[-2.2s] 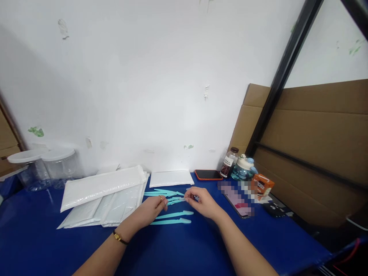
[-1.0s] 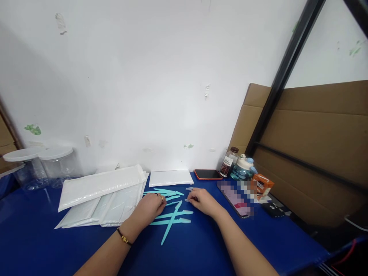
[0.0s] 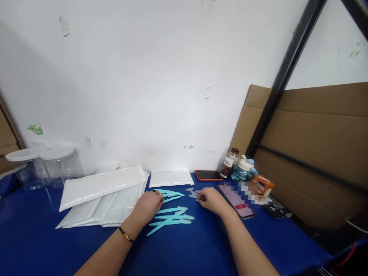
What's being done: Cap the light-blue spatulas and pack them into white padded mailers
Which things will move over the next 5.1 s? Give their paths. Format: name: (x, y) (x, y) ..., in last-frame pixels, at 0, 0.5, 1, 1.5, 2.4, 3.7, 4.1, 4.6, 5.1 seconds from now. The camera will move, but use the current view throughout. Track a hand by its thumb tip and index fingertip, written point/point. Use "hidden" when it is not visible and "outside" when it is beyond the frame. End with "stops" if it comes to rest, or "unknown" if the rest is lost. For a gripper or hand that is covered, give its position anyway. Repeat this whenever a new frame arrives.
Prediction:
light-blue spatula: (166, 199) (167, 203) (169, 207) (170, 206) (170, 208) (170, 208) (170, 208) hidden hidden
light-blue spatula: hidden hidden hidden hidden (162, 195) (169, 202) (169, 203) (169, 206) (169, 206)
left hand: (162, 201)/(160, 207) (163, 202)/(167, 205) (166, 205)/(167, 209) (165, 206)/(169, 210) (157, 198)/(159, 195) (162, 201)/(163, 206) (163, 201)/(163, 206) (158, 197)/(160, 194) (162, 197)/(161, 202)
right hand: (201, 202)/(199, 202) (192, 201)/(187, 203) (191, 200)/(186, 202) (189, 204)/(185, 205) (201, 191)/(196, 193) (187, 201)/(185, 203) (187, 201)/(185, 204) (202, 189)/(199, 190) (191, 201)/(190, 200)

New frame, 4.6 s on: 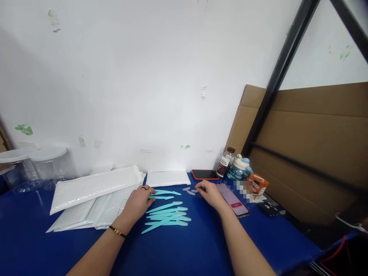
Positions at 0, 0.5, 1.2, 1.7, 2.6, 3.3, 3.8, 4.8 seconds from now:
light-blue spatula: (159, 198) (163, 200) (165, 203) (165, 201) (165, 203) hidden hidden hidden
light-blue spatula: hidden hidden hidden hidden (158, 199) (165, 202) stops
left hand: (154, 197)/(156, 194) (159, 197)/(157, 202) (159, 200)/(158, 205) (160, 199)/(159, 205) (153, 198)/(153, 200) (160, 201)/(162, 203) (159, 199)/(162, 197) (156, 200)/(157, 200)
right hand: (198, 189)/(195, 189) (187, 200)/(186, 200) (183, 202)/(180, 203) (182, 202)/(180, 203) (190, 197)/(188, 194) (182, 200)/(177, 200) (194, 191)/(190, 191) (186, 195)/(184, 197)

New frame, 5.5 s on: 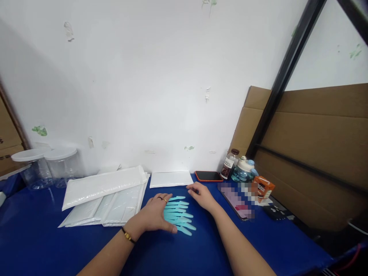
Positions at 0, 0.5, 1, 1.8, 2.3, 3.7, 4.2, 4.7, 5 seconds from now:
white padded mailer: (104, 186) (104, 186) (104, 186) (118, 176) (166, 183) (155, 218) (180, 192) (183, 172) (188, 183)
bunch of light-blue spatulas: (177, 215) (180, 208) (192, 191) (196, 192) (208, 143) hidden hidden hidden hidden
left hand: (172, 226)/(173, 194) (173, 219)/(175, 211) (193, 199)/(195, 191) (126, 183)/(129, 164) (173, 183)/(164, 165) (165, 185)/(168, 181) (159, 179)/(180, 190) (151, 177)/(144, 168) (103, 194)/(93, 191)
right hand: (190, 191)/(186, 190) (195, 188)/(192, 185) (182, 191)/(178, 187) (189, 186)/(186, 193) (207, 132)/(192, 135) (177, 166)/(174, 160) (201, 175)/(200, 180) (188, 172)/(189, 167) (188, 167)/(189, 161)

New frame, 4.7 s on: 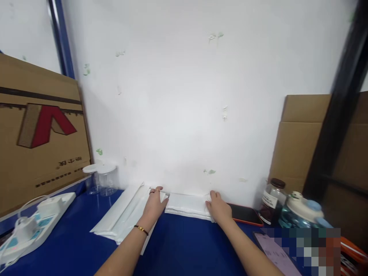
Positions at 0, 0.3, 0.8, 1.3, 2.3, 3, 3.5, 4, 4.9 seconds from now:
white padded mailer: (118, 211) (120, 209) (146, 226) (173, 228) (155, 210) (137, 202) (123, 192) (122, 211) (117, 213)
bunch of light-blue spatulas: hidden hidden hidden hidden (192, 235) (183, 241) (177, 240) (186, 245) (186, 245)
left hand: (166, 199)/(161, 188) (124, 208)/(120, 203) (140, 217)/(150, 213) (164, 252)/(173, 205) (159, 213)/(172, 201) (149, 196)/(160, 194) (124, 200)/(144, 182) (124, 215)/(129, 193) (174, 221)/(175, 223)
right hand: (208, 201)/(211, 195) (204, 195)/(206, 188) (176, 211)/(184, 196) (199, 214)/(196, 212) (202, 218)/(199, 232) (199, 224)/(200, 230) (177, 239)/(178, 233) (205, 221)/(202, 219) (208, 232)/(210, 232)

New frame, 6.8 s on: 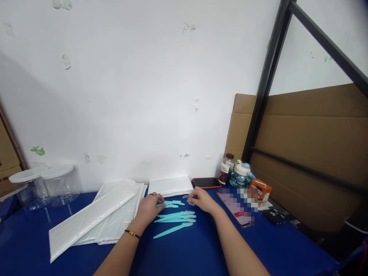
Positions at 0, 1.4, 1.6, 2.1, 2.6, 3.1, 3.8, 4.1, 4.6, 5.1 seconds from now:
light-blue spatula: hidden (174, 217) (174, 217) (174, 210) (166, 206) hidden hidden hidden hidden hidden
light-blue spatula: hidden hidden hidden hidden (167, 221) (170, 215) stops
light-blue spatula: hidden (176, 222) (176, 222) (176, 222) (176, 222) (176, 222) (173, 220) (166, 209) hidden hidden
clear plastic cap: hidden hidden hidden hidden hidden hidden hidden hidden (187, 229) (194, 212)
left hand: (165, 206)/(164, 204) (159, 203)/(159, 205) (164, 208)/(164, 206) (167, 211)/(166, 211) (162, 205)/(161, 208) (167, 218)/(165, 218) (169, 222)/(168, 221) (160, 212)/(159, 210) (169, 232)/(167, 229) (165, 231)/(163, 227)
right hand: (189, 201)/(190, 202) (192, 201)/(193, 200) (191, 210)/(191, 207) (190, 210)/(189, 208) (192, 203)/(192, 203) (182, 218)/(183, 215) (188, 222)/(189, 219) (193, 205)/(193, 203) (188, 228)/(187, 226) (194, 216)/(194, 215)

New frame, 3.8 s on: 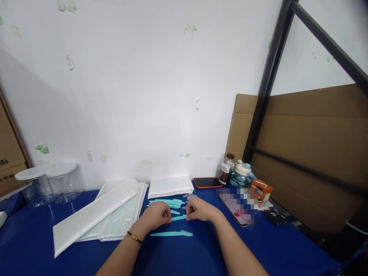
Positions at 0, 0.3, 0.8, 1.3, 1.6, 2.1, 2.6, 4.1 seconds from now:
light-blue spatula: (174, 219) (167, 207) hidden hidden hidden hidden hidden hidden
light-blue spatula: (172, 234) (172, 234) (174, 225) (169, 223) (168, 226) (164, 233) (171, 242) (172, 239)
clear plastic cap: hidden hidden (187, 227) (194, 211) (197, 218) stops
clear plastic cap: hidden hidden hidden (186, 207) (187, 206) (187, 225) (185, 237) (188, 238)
left hand: (169, 220)/(169, 220) (160, 210)/(160, 209) (170, 230)/(168, 228) (166, 229)/(164, 225) (166, 227)/(165, 221) (159, 230)/(159, 231) (168, 236)/(166, 234) (169, 215)/(168, 229)
right hand: (189, 220)/(189, 218) (193, 204)/(194, 202) (188, 226)/(188, 225) (194, 215)/(194, 214) (191, 203)/(189, 204) (190, 225)/(186, 226) (187, 230)/(183, 229) (186, 210)/(184, 212)

